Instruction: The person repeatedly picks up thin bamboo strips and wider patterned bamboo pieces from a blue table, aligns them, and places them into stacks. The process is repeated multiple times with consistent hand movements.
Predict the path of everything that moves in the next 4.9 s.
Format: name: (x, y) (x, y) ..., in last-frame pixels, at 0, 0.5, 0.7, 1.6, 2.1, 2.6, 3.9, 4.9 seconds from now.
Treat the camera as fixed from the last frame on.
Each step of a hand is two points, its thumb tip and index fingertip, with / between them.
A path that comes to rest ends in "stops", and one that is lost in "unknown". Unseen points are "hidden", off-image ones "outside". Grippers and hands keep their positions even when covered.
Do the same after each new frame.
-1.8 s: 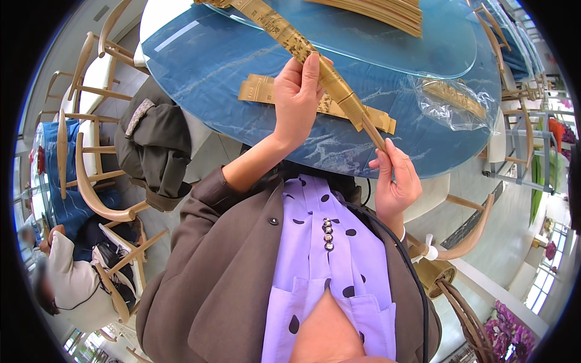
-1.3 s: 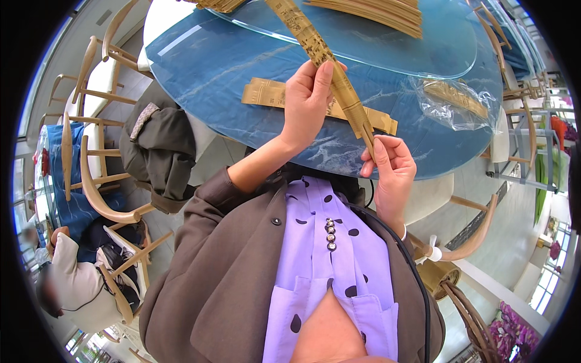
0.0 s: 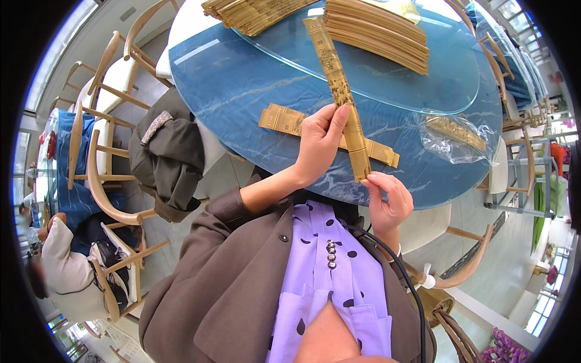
patterned gold paper chopstick sleeve: (340, 91) (337, 95) (348, 98) (335, 87) (331, 87) (319, 36) hidden hidden
pair of bamboo chopsticks: hidden hidden hidden hidden hidden hidden (369, 56) (391, 159)
left hand: (345, 105)/(345, 124) (341, 110)/(343, 131) (345, 109)/(350, 126) (337, 89)/(346, 110) (337, 98)/(344, 117) (298, 68)/(294, 53) (323, 117)/(329, 105) (352, 115)/(365, 117)
right hand: (363, 177)/(372, 175) (358, 178)/(361, 166) (360, 175)/(364, 163) (346, 179)/(351, 167) (349, 182)/(348, 170) (348, 145)/(350, 134) (379, 60)/(384, 54) (376, 162)/(392, 159)

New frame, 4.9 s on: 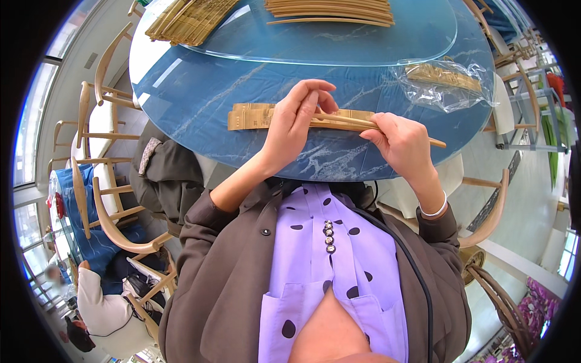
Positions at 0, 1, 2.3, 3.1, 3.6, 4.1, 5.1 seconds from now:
patterned gold paper chopstick sleeve: (316, 121) (295, 114) (299, 114) (301, 113) (295, 112) (294, 113) (285, 113)
pair of bamboo chopsticks: (374, 125) (415, 133) (393, 116) (386, 119) (385, 119) (387, 118) (421, 127)
left hand: (315, 90)/(331, 88) (352, 130)/(353, 109) (361, 145)/(364, 117) (359, 146)/(365, 119) (357, 141)/(358, 117) (358, 139)/(359, 116) (356, 125)/(344, 103)
right hand: (358, 132)/(376, 125) (402, 128)/(406, 124) (372, 132)/(369, 131) (362, 131)/(360, 127) (360, 127)/(358, 125) (360, 125)/(360, 123) (400, 125)/(410, 122)

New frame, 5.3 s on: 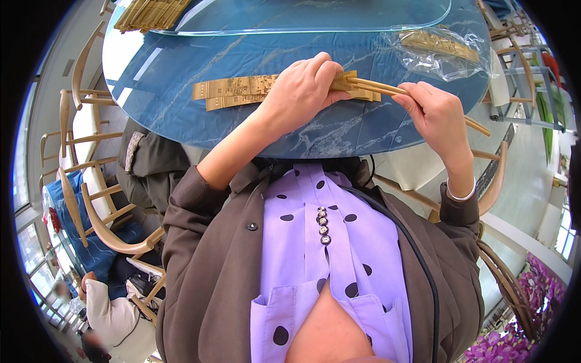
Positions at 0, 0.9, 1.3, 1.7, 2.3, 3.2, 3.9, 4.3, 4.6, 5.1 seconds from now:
patterned gold paper chopstick sleeve: (269, 85) (270, 83) (269, 79) (285, 58) (277, 65) (233, 44) (245, 54) (242, 52) (253, 51) (236, 30)
pair of bamboo chopsticks: (419, 96) (417, 97) (411, 101) (398, 111) (376, 122) (331, 89) (321, 94) (318, 92) (333, 103) (316, 88)
left hand: (347, 95)/(336, 71) (341, 70)/(340, 70) (343, 75)/(341, 74) (322, 94)/(329, 107) (310, 77)/(325, 89) (278, 56)/(297, 67) (265, 62)/(297, 70) (258, 60)/(292, 66) (279, 64)/(306, 72) (266, 46)/(292, 58)
right hand: (394, 99)/(405, 92) (387, 95)/(395, 80) (377, 99)/(386, 87) (371, 103)/(379, 96) (350, 112)/(359, 102) (386, 148)/(386, 136) (372, 151)/(374, 132) (363, 147)/(366, 128) (363, 145)/(366, 127) (348, 140)/(354, 111)

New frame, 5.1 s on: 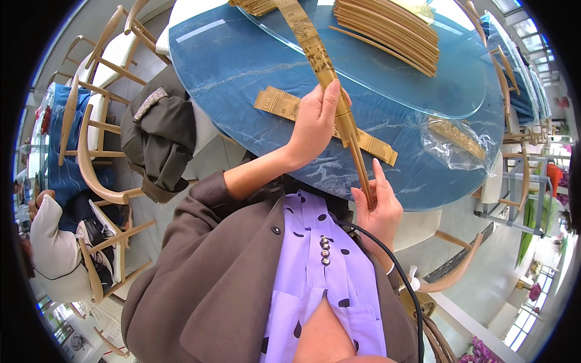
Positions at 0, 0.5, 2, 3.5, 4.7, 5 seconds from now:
patterned gold paper chopstick sleeve: (318, 56) (301, 51) (329, 83) (338, 96) (350, 103) (348, 102)
pair of bamboo chopsticks: (350, 134) (339, 126) (363, 171) hidden hidden hidden
left hand: (335, 83)/(346, 102) (313, 62)/(329, 83) (340, 99)/(353, 120) (342, 106)/(348, 127) (353, 108)/(353, 131) (349, 110)/(349, 133)
right hand: (356, 188)/(371, 166) (355, 194)/(366, 175) (363, 189)/(368, 170) (345, 194)/(348, 183) (345, 191)/(345, 183) (339, 190)/(341, 183)

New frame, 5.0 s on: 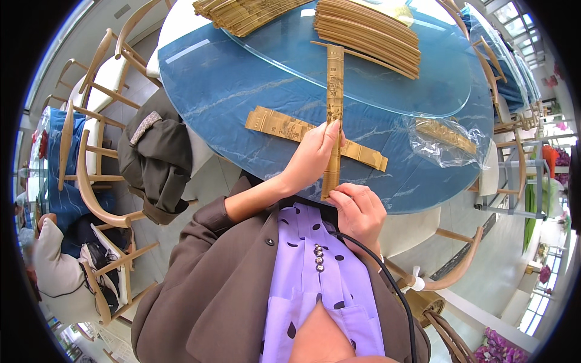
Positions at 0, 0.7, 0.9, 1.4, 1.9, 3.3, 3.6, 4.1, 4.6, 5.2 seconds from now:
patterned gold paper chopstick sleeve: (334, 113) (330, 110) (333, 115) (341, 96) outside hidden hidden hidden hidden hidden
pair of bamboo chopsticks: (368, 57) (368, 57) (368, 57) (368, 57) (368, 57) (366, 57) (364, 67) (366, 84) (363, 127) (410, 173)
left hand: (336, 121)/(338, 143) (329, 119)/(332, 141) (331, 122)/(336, 142) (331, 138)/(330, 147) outside (331, 160)/(339, 148) (333, 160)/(335, 151) (316, 125)/(321, 115) (301, 80)/(327, 79) (363, 164)/(367, 140)
right hand: (333, 199)/(334, 192) (325, 196)/(320, 180) (326, 197)/(321, 181) (325, 178)/(325, 159) (345, 164)/(349, 154) (367, 63)/(378, 58) (366, 72)/(374, 67) (364, 85)/(370, 81) (354, 131)/(361, 122) (405, 169)/(405, 169)

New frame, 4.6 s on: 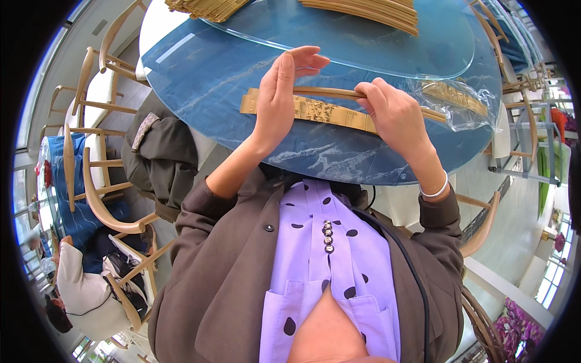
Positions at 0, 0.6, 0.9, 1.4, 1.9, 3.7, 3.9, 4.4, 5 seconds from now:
pair of bamboo chopsticks: (365, 95) (421, 140) (414, 134) (410, 126) (415, 125) (400, 132) (404, 128) (404, 131) (427, 145)
left hand: (288, 54)/(318, 48) (370, 134)/(372, 108) (368, 133)/(369, 111) (365, 133)/(372, 112) (367, 128)/(372, 106) (375, 153)/(369, 132) (373, 154)/(367, 133) (372, 151)/(370, 132) (372, 140)/(361, 118)
right hand: (356, 100)/(363, 90) (415, 136)/(415, 135) (406, 132)/(399, 133) (388, 128)/(382, 126) (394, 121)/(392, 126) (374, 143)/(376, 145) (378, 142)/(380, 143) (375, 140)/(379, 142) (419, 138)/(429, 150)

